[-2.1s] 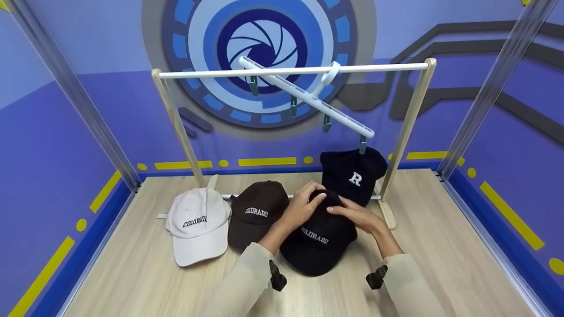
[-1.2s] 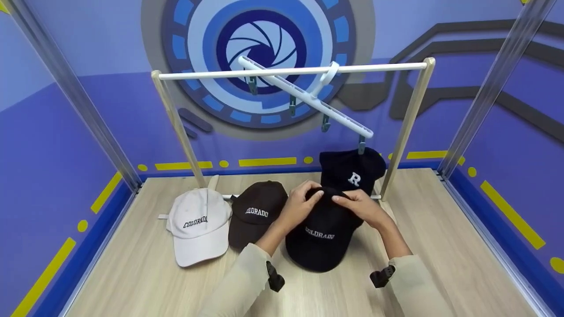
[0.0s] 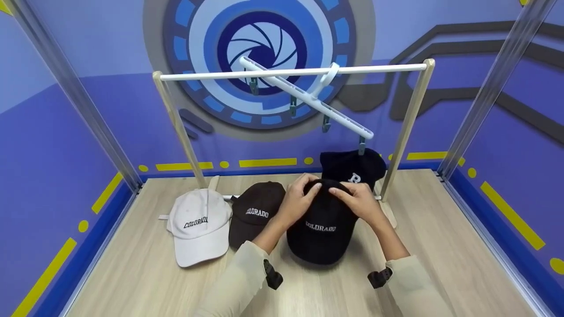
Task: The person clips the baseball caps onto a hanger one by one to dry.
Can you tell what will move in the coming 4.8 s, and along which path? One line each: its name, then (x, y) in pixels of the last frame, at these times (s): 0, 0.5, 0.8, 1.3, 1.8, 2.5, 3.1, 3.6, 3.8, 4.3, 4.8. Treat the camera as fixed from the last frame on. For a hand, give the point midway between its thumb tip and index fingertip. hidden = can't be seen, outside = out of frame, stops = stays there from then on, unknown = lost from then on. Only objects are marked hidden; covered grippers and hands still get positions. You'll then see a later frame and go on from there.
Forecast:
black Colorado baseball cap: (322, 223) (322, 220) (323, 217) (319, 211) (321, 204) (321, 201) stops
left hand: (325, 185) (326, 180) (326, 177) (326, 169) (328, 162) (328, 159) stops
right hand: (333, 194) (334, 186) (334, 181) (333, 174) (335, 166) (336, 164) stops

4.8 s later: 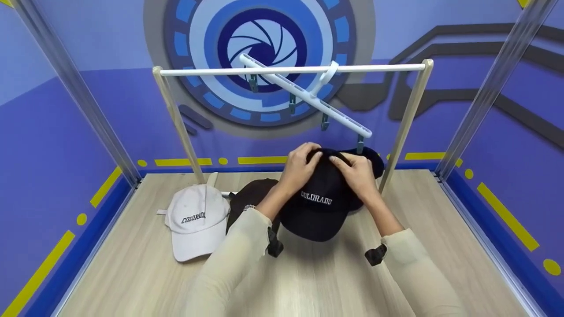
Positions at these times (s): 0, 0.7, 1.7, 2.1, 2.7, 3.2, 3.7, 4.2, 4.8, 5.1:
black Colorado baseball cap: (317, 195) (320, 191) (320, 183) (321, 184) (321, 185) (322, 189) (324, 187) stops
left hand: (325, 153) (328, 150) (328, 140) (321, 126) (331, 120) (331, 123) (333, 124) stops
right hand: (332, 160) (335, 156) (336, 148) (337, 151) (338, 153) (339, 157) (341, 155) stops

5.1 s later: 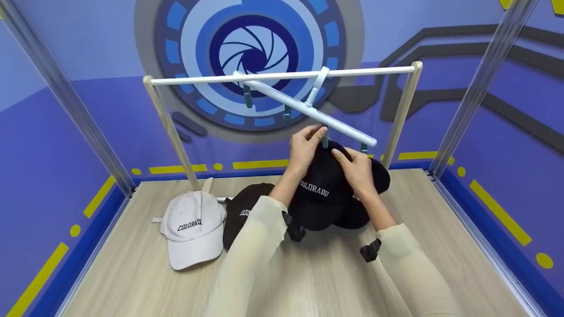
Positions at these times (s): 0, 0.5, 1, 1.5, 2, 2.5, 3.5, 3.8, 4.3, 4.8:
black Colorado baseball cap: (319, 186) (316, 185) (310, 182) (310, 179) (310, 166) stops
light blue clip hanger: (306, 109) (303, 109) (294, 108) (294, 107) (297, 103) stops
left hand: (328, 131) (325, 131) (316, 130) (314, 137) (291, 173) (278, 194) (264, 201) (257, 195) (248, 195) (248, 192)
right hand: (335, 154) (339, 159) (345, 180) (353, 190) (333, 199) (315, 208) (302, 214) (299, 213) (291, 211) (284, 203)

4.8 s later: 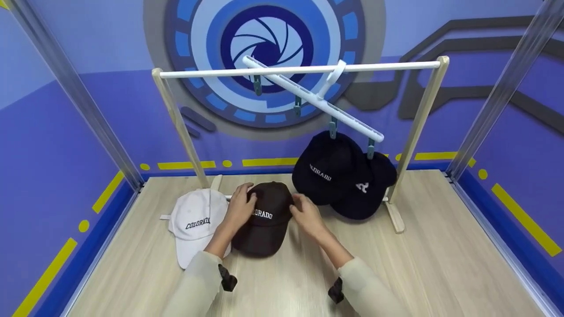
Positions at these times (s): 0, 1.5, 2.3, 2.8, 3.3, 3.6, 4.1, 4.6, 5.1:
brown Colorado baseball cap: (264, 218) (266, 221) (266, 234) (266, 235) (267, 235) (268, 235) (269, 234) stops
left hand: (258, 191) (260, 189) (263, 195) (262, 195) (263, 194) (265, 193) (267, 191) (270, 187) (274, 184)
right hand: (295, 203) (287, 197) (283, 202) (282, 200) (282, 199) (283, 198) (284, 195) (286, 193) (287, 191)

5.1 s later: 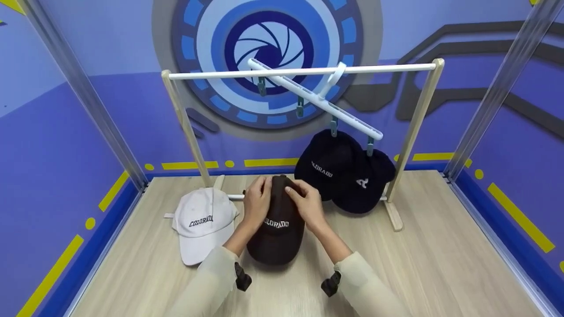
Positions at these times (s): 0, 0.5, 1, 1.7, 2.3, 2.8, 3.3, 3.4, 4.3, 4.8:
brown Colorado baseball cap: (276, 221) (278, 218) (283, 212) (286, 204) (289, 198) (291, 192) (290, 189) (290, 189) (299, 180) (296, 174)
left hand: (275, 183) (276, 182) (282, 176) (284, 168) (285, 162) (288, 155) (290, 150) (290, 149) (295, 143) (295, 135)
right hand: (288, 188) (291, 183) (297, 180) (304, 173) (311, 166) (315, 161) (312, 158) (311, 159) (316, 151) (315, 145)

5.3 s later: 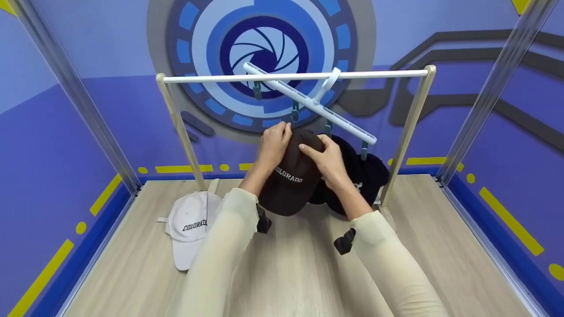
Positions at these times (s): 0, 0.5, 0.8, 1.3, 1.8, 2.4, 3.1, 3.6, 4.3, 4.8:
brown Colorado baseball cap: (289, 173) (290, 171) (293, 170) (294, 172) (296, 174) (300, 177) (297, 174) (299, 175) stops
light blue clip hanger: (312, 104) (312, 104) (312, 104) (311, 104) (312, 110) (313, 114) stops
left hand: (290, 134) (292, 130) (293, 117) (298, 107) (299, 115) (301, 121) (302, 123) (302, 125) (302, 129) (301, 132)

